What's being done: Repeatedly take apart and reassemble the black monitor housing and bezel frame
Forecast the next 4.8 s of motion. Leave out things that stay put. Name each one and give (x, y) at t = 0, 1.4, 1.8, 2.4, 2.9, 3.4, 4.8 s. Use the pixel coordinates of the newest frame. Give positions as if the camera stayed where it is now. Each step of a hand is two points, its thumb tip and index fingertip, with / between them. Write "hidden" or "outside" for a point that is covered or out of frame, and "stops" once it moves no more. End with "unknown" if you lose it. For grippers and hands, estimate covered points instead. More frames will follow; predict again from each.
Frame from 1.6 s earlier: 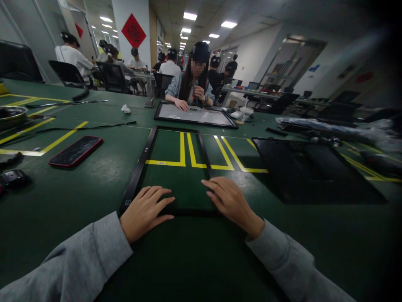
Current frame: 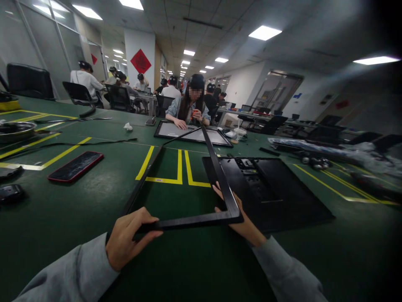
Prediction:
black monitor bezel frame: (182, 170) (191, 179) (192, 196) (188, 188) (186, 188) (188, 181) (213, 202)
black monitor back housing: (261, 190) (205, 195) stops
left hand: (156, 229)/(158, 220) (156, 236)/(155, 225) (162, 255)/(164, 243) (168, 256)/(168, 246) (177, 270)/(176, 262) (158, 278)/(164, 272) (173, 209)/(164, 188)
right hand: (218, 206)/(213, 186) (235, 187)/(213, 181) (240, 183)/(236, 178) (222, 191)/(227, 175) (219, 190)/(222, 171) (227, 191)/(232, 169) (260, 194)/(269, 197)

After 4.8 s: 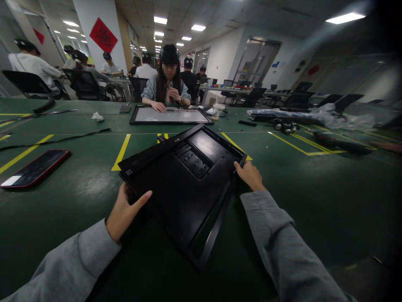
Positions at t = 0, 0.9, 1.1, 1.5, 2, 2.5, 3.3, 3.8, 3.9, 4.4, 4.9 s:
black monitor bezel frame: (192, 178) (146, 175) (150, 173) (164, 156) (164, 151) (163, 139) (164, 144) (163, 147) (163, 147) (159, 149) (159, 149)
black monitor back housing: (187, 174) (144, 174) (148, 172) (156, 157) (157, 153) (142, 151) stops
left hand: (148, 191)/(137, 173) (82, 165)/(84, 165) unknown
right hand: (235, 162)/(243, 164) (211, 165)/(210, 155) (212, 163)/(211, 154) (219, 159)/(221, 151) (216, 158)/(216, 149) (218, 152)/(221, 141) (218, 154)/(220, 145) (216, 156)/(219, 148) (216, 156)/(219, 148) (212, 158)/(214, 147) (213, 158)/(214, 148)

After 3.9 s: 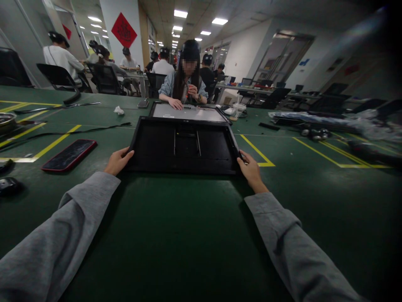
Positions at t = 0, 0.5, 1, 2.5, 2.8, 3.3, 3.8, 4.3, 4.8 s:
left hand: (135, 152)/(134, 147) (127, 153)/(122, 149) (128, 153)/(124, 149) (180, 192)/(183, 169) (179, 191)/(182, 169) (179, 191)/(183, 170) (179, 192)/(183, 170) (175, 184)/(179, 167) (127, 156)/(124, 152)
right hand: (238, 158)/(241, 151) (233, 161)/(235, 149) (234, 160)/(236, 150) (180, 190)/(180, 166) (181, 188)/(185, 163) (181, 189)/(181, 165) (181, 189)/(179, 167) (184, 187)/(182, 165) (234, 161)/(238, 153)

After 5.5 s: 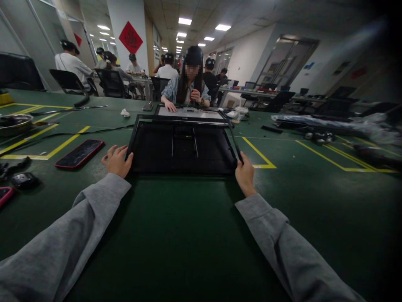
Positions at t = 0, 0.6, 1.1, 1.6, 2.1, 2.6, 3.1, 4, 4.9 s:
black monitor bezel frame: (184, 143) (183, 147) (182, 147) (183, 147) (187, 147) (231, 160) (235, 164) (288, 152) (237, 127)
black monitor back housing: (183, 148) (183, 148) (183, 148) (183, 148) (187, 149) (231, 161) (235, 165) (288, 153) (287, 155)
left hand: (131, 153)/(130, 148) (132, 155)/(130, 152) (133, 153)/(129, 153) (131, 152)/(128, 150) (136, 154)/(134, 150) (172, 165)/(173, 159) (167, 169)/(174, 167) (157, 170)/(163, 167) (160, 174)/(167, 173)
right hand: (239, 161)/(240, 152) (237, 162)/(237, 154) (235, 161)/(236, 155) (236, 161)/(236, 155) (235, 159)/(237, 150) (180, 177)/(178, 163) (174, 180)/(176, 169) (252, 163)/(258, 161) (233, 157)/(236, 164)

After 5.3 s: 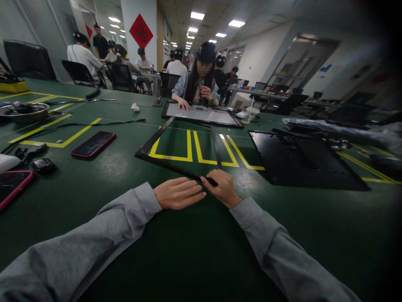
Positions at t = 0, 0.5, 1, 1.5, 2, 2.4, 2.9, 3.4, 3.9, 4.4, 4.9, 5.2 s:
black monitor bezel frame: (183, 148) (182, 150) (188, 161) (188, 157) (195, 150) (185, 146) (184, 147) (184, 139) (189, 135) (193, 117) (204, 122) (210, 130)
black monitor back housing: (301, 159) (301, 159) (301, 159) (301, 159) (301, 159) (301, 159) (301, 159) (304, 159) (272, 162) (228, 165) (218, 162) (210, 159)
left hand: (191, 195)/(203, 194) (190, 181)/(185, 182) (165, 165)/(156, 169) (178, 171)/(174, 165) (164, 174)/(169, 170) (153, 161)/(141, 145) (165, 164)/(163, 161) (164, 157)/(161, 154) (167, 157)/(164, 152) (166, 153)/(161, 149) (175, 158)/(170, 153) (183, 167)/(179, 160)
right hand: (202, 177)/(206, 183) (200, 178)/(200, 182) (214, 168)/(209, 166) (205, 183)/(205, 170) (210, 174)/(209, 165) (220, 168)/(231, 158) (232, 161)/(234, 156) (265, 169)/(267, 162) (213, 172)/(213, 158) (225, 176)/(228, 157) (208, 174)/(208, 162) (195, 183)/(185, 181)

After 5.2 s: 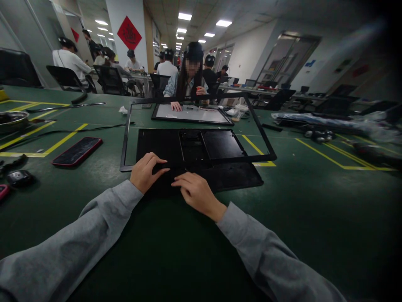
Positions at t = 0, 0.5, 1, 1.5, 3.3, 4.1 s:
black monitor bezel frame: (193, 130) (185, 150) (189, 156) (185, 147) (184, 148) (180, 143)
black monitor back housing: (195, 159) (195, 159) (195, 159) (185, 149) (183, 150) (179, 145)
left hand: (169, 169)/(165, 162) (174, 178)/(170, 172) (180, 193)/(174, 182) (164, 177)/(160, 166) (130, 156)/(127, 151) (130, 157)/(128, 152)
right hand: (181, 185)/(172, 183) (244, 156)/(240, 151) (247, 162)/(248, 159) (236, 163)/(239, 155) (233, 175)/(241, 155) (232, 160)/(235, 154)

